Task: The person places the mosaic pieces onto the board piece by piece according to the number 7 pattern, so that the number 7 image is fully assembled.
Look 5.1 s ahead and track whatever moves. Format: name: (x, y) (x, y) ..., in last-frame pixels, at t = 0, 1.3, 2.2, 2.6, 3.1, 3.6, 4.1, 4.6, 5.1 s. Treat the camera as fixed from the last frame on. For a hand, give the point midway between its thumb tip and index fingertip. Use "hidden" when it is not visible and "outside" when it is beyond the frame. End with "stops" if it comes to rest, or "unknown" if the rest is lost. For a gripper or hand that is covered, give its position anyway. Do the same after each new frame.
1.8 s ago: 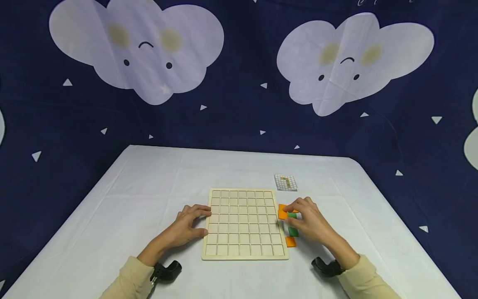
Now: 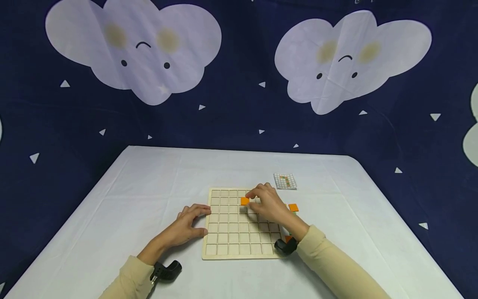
orange square mosaic tile: (245, 201) (234, 197) (234, 200) stops
right hand: (248, 201) (236, 197) (236, 200) (235, 201) (235, 202) (235, 200) (236, 199) (242, 198) (256, 200)

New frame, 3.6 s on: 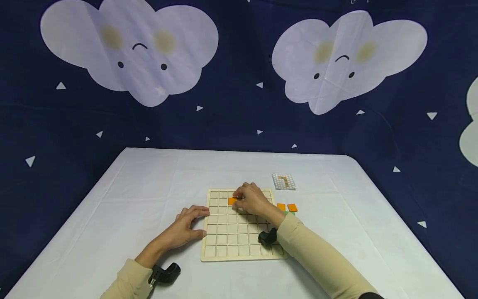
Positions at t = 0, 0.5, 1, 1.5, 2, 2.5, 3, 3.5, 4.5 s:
right hand: (233, 201) (234, 199) (241, 199) (255, 201) (266, 205) (277, 213) (284, 217) (290, 222) (294, 230)

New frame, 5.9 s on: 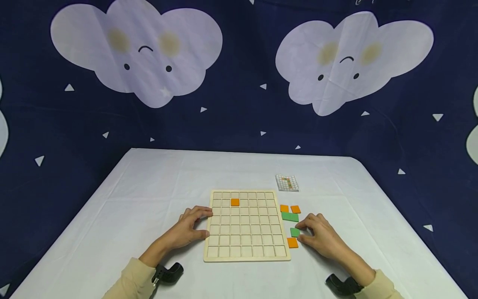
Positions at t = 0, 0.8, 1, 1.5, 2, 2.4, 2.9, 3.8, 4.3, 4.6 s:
green square mosaic tile: (295, 233) (294, 230) (293, 228) (286, 222) (276, 214) (270, 211) (264, 205) (252, 201) (247, 200) (246, 199)
right hand: (298, 234) (296, 232) (296, 230) (289, 224) (279, 216) (273, 212) (266, 206) (254, 201) (249, 200) (248, 200)

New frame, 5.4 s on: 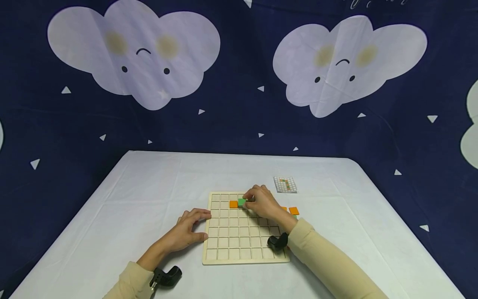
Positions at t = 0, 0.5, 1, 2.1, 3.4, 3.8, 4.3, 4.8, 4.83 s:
right hand: (244, 203) (244, 204) (244, 205) (244, 204) (256, 202) (260, 204) (268, 207) (275, 211) (275, 211)

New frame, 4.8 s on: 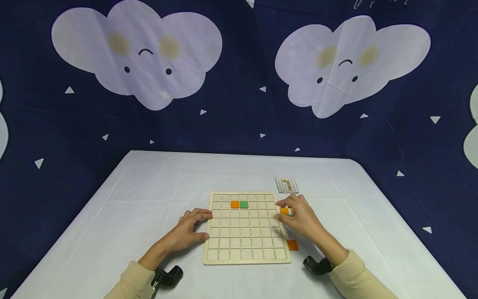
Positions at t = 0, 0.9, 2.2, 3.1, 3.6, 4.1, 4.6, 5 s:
right hand: (277, 212) (290, 215) (301, 213) (299, 212) (299, 212) (300, 212) (299, 209) (296, 210)

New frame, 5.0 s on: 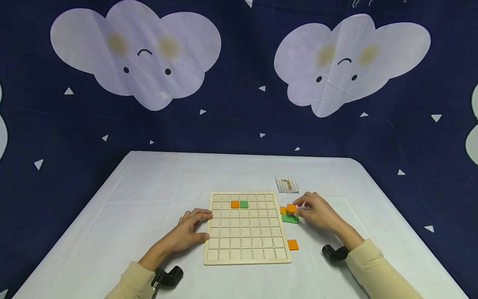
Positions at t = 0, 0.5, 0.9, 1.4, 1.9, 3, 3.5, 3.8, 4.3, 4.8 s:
orange square mosaic tile: (291, 208) (285, 208) (279, 207) (270, 205) (263, 203) (255, 200) (254, 202) stops
right hand: (296, 209) (289, 209) (282, 209) (273, 207) (267, 205) (259, 202) (256, 204) stops

